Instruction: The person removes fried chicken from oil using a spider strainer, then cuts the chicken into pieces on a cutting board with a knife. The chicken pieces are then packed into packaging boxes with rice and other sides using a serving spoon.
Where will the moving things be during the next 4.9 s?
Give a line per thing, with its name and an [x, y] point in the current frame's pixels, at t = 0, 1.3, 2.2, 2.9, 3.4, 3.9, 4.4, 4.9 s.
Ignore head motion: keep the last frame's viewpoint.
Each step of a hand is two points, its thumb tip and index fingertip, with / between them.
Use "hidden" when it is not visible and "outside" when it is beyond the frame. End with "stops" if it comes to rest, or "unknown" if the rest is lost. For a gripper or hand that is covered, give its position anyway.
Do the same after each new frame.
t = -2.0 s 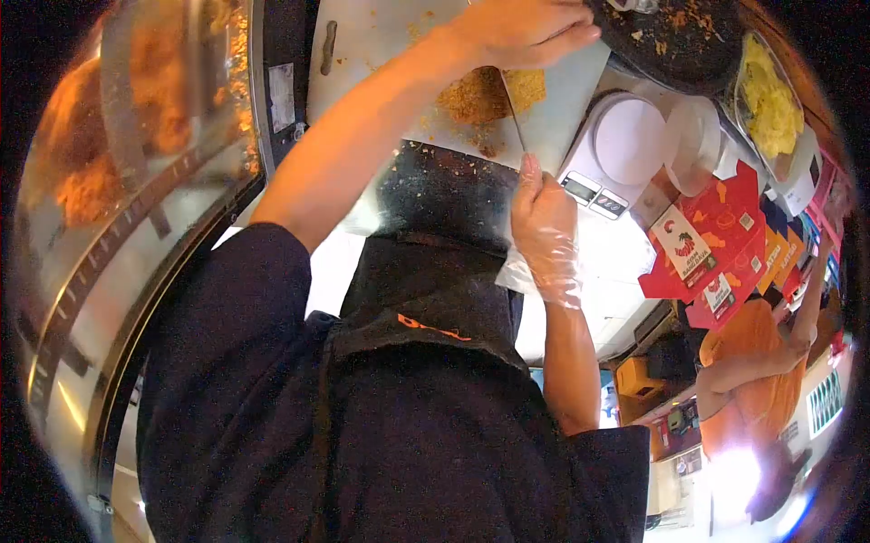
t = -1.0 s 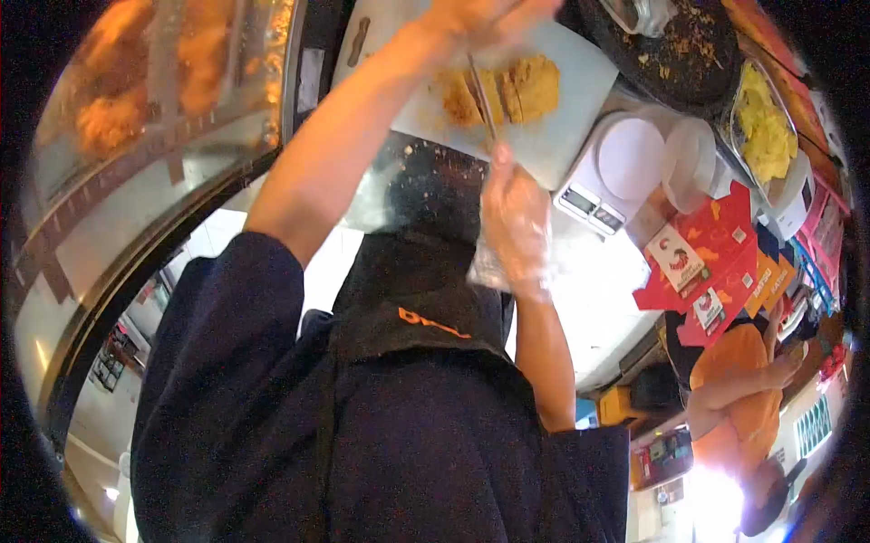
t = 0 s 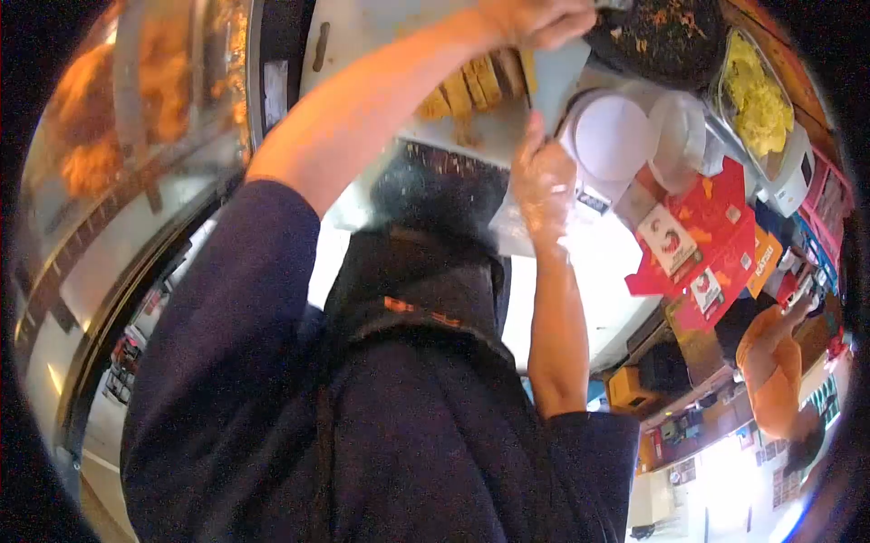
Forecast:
knife with pale handle: [527, 92] [366, 112] stops
sliced fried chicken cutlet: [470, 86] [448, 60] [729, 357] [747, 234] [762, 284] hidden hidden hidden
left hand: [591, 26]/[567, 25] [254, 291]/[282, 268] [566, 317]/[552, 312] [609, 359]/[600, 359] [447, 417]/[438, 396] unknown
right hand: [535, 117]/[532, 156] [443, 62]/[500, 42] [728, 378]/[750, 343] [753, 235]/[756, 225] [755, 305]/[761, 301] unknown

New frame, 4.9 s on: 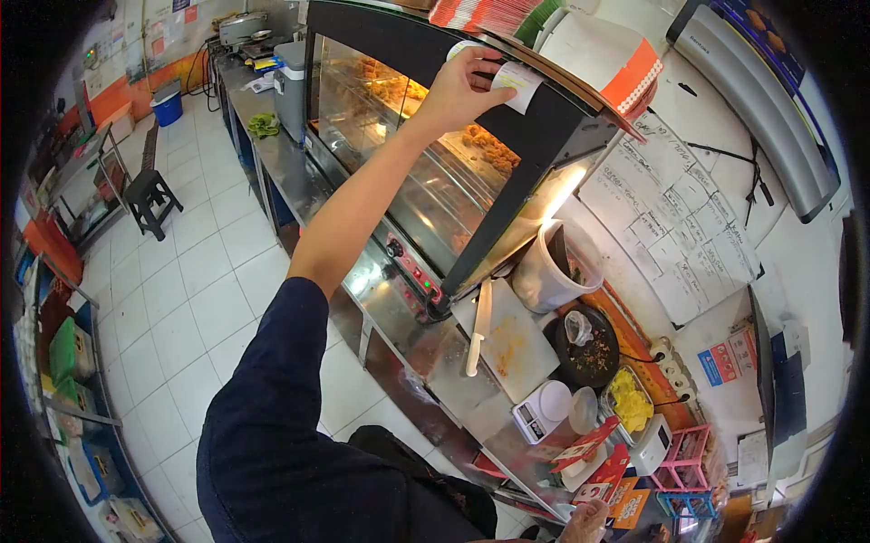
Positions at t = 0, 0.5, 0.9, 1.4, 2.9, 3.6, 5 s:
white order label with yellow highlights: [461, 49] [478, 70] [581, 233] [676, 326] [643, 356] [622, 335] [642, 344]
black serving spoon: hidden hidden hidden hidden [610, 392] [631, 378] [664, 406]
left hand: [510, 90]/[497, 60] [480, 77]/[465, 51] [574, 256]/[594, 216] [668, 345]/[690, 313] [645, 372]/[644, 347] [616, 372]/[631, 335] [641, 373]/[646, 347]
right hand: [590, 505]/[596, 500] [582, 497]/[593, 487] [585, 490]/[593, 487] [605, 510]/[607, 510] [604, 397]/[602, 396] [615, 385]/[636, 382] [665, 411]/[657, 418]

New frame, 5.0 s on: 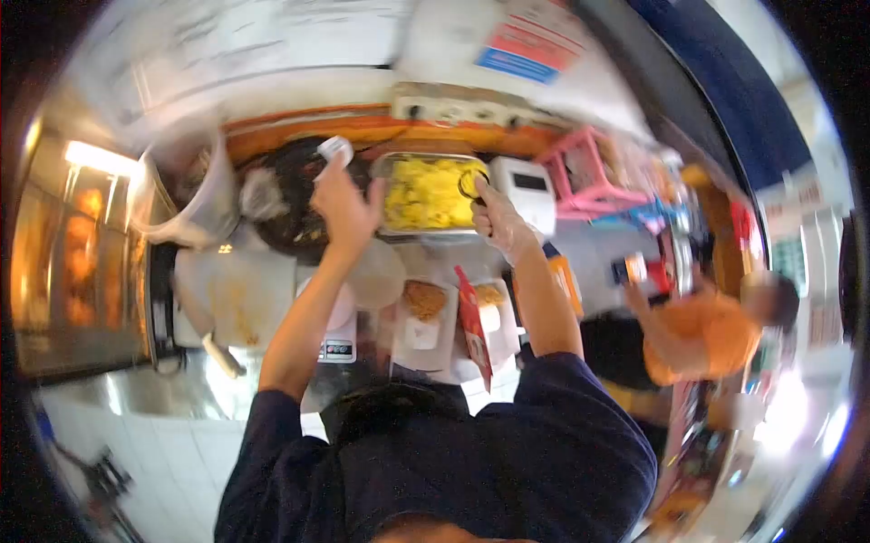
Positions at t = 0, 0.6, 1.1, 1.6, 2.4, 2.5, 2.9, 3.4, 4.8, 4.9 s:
white order label with yellow highlights: [334, 153] [484, 277] [418, 242] [301, 230] [270, 244] [264, 245] [274, 265] [290, 279] [303, 397] [234, 405]
black serving spoon: [470, 185] [577, 294] [579, 235] [402, 188] [408, 210] [407, 208] [409, 216] [441, 186] [411, 206] [411, 206]
scoop of scrambled egg: [470, 183] [582, 301] hidden hidden hidden hidden hidden hidden hidden hidden
scoop of scrambled egg: hidden hidden hidden hidden hidden hidden [411, 223] [438, 192] hidden hidden
left hand: [377, 183]/[341, 153] [489, 291]/[472, 266] [425, 262]/[403, 225] [321, 251]/[284, 215] [285, 268]/[257, 234] [282, 271]/[252, 237] [292, 289]/[260, 254] [313, 305]/[277, 268] [338, 420]/[278, 393] [270, 422]/[214, 394]
right hand: [482, 183]/[480, 199] [581, 303]/[587, 294] [585, 251]/[576, 242] [398, 214]/[393, 194] [416, 220]/[420, 211] [415, 220]/[418, 207] [408, 233]/[413, 209] [439, 191]/[455, 200] [420, 197]/[428, 187] [373, 173]/[384, 164]

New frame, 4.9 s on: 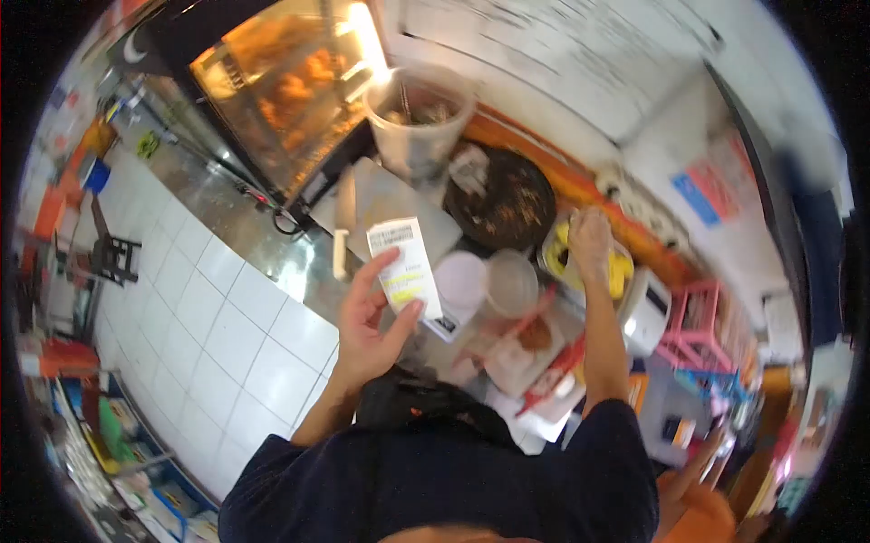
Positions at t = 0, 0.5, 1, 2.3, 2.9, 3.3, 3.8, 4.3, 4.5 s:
white order label with yellow highlights: [404, 269] [290, 194] [308, 163] [605, 395] [663, 437] [662, 400] hidden hidden hidden
small green packet: hidden hidden [440, 102] [663, 417] [628, 421] hidden hidden hidden hidden
left hand: [420, 305]/[395, 248] [300, 219]/[282, 181] [314, 184]/[301, 152] [589, 419]/[608, 377] [650, 457]/[670, 426] [656, 420]/[669, 403] [663, 400]/[660, 394] [712, 345]/[710, 341] [705, 353]/[704, 349]
right hand: [572, 212]/[580, 211] [435, 109]/[437, 109] [436, 93]/[444, 95] [659, 424]/[656, 420] [642, 431]/[643, 431] [632, 450]/[626, 449] [661, 396]/[659, 396] [693, 348]/[694, 347] [695, 344]/[696, 344]

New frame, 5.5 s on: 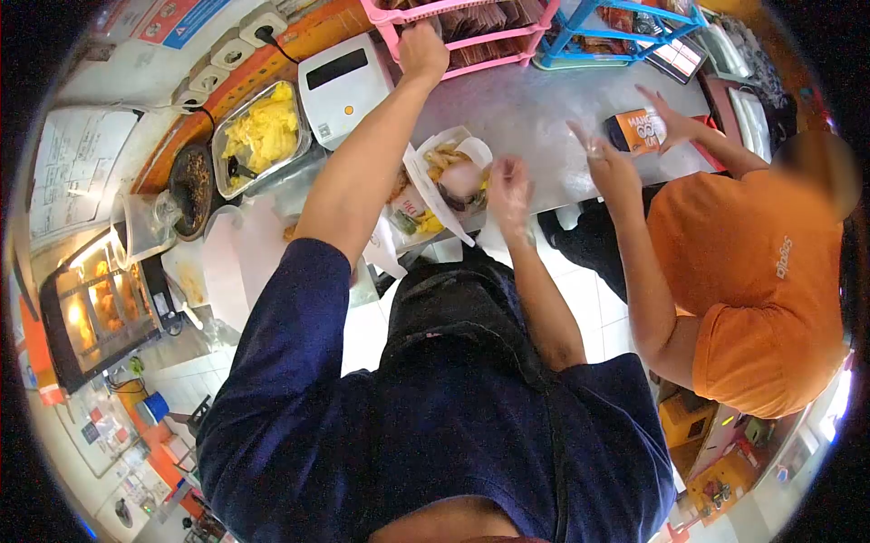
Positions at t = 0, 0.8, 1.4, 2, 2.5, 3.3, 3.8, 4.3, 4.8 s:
white order label with yellow highlights: [476, 147] [494, 200] [472, 202] [490, 152] [491, 180] [524, 173] [519, 167] [501, 140] [382, 156]
dark sauce sachet: [453, 198] [453, 198] [453, 198] [453, 198] [453, 198] [441, 172] [408, 42] hidden hidden
dark sauce sachet: [424, 24] [417, 40] [371, 194] [409, 144] [417, 35] hidden hidden hidden hidden
left hand: [431, 37]/[429, 32] [410, 46]/[408, 38] [364, 199]/[358, 188] [404, 153]/[397, 142] [425, 40]/[421, 41] [464, 183]/[455, 170] [424, 53]/[408, 55] [495, 145]/[479, 158] [381, 153]/[392, 150]
right hand: [489, 164]/[494, 163] [500, 226]/[516, 233] [479, 230]/[491, 235] [502, 162]/[511, 166] [497, 184]/[503, 191] [530, 176]/[535, 185] [528, 174]/[531, 182] [506, 163]/[515, 161] outside/[647, 13]

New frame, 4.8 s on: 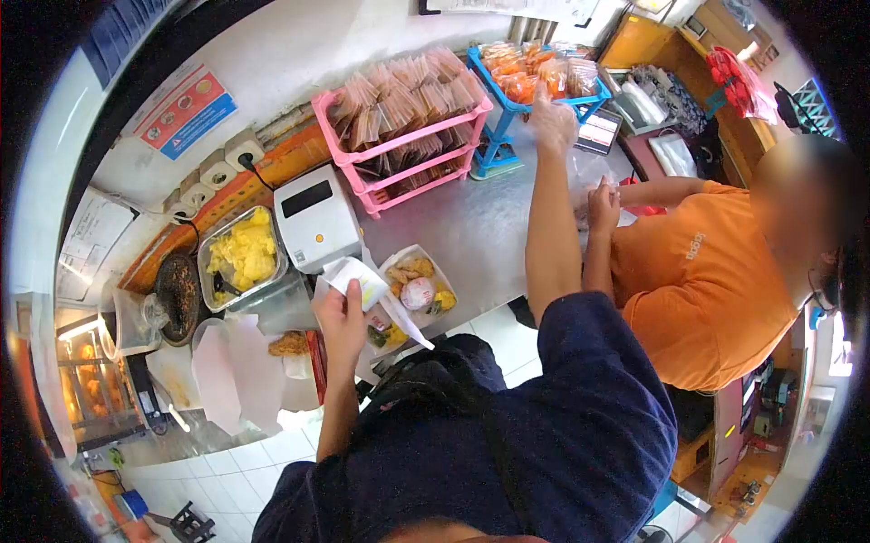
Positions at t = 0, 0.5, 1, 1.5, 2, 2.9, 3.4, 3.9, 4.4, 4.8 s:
white order label with yellow highlights: [353, 281] [338, 297] [359, 314] [357, 336] [366, 326] [326, 359] [354, 381] [327, 400] [362, 375] [418, 297]
orange sauce sachet: [546, 84] [484, 193] [425, 302] [425, 302] [425, 302] [425, 302] hidden hidden hidden hidden
left hand: [352, 279]/[360, 275] [340, 301]/[345, 291] [356, 317]/[362, 302] [358, 345]/[361, 327] [363, 335]/[367, 318] [320, 359]/[291, 335] [380, 411]/[344, 348] [356, 430]/[316, 369] [392, 399]/[345, 341] [434, 305]/[408, 272]
right hand: [550, 94]/[555, 109] [509, 199]/[507, 200] [531, 150]/[528, 150] [536, 99]/[545, 94] [559, 75]/[556, 70] [433, 258]/[432, 255] [458, 302]/[462, 303] [458, 310]/[462, 311] [457, 282]/[461, 281] [447, 287]/[452, 283]

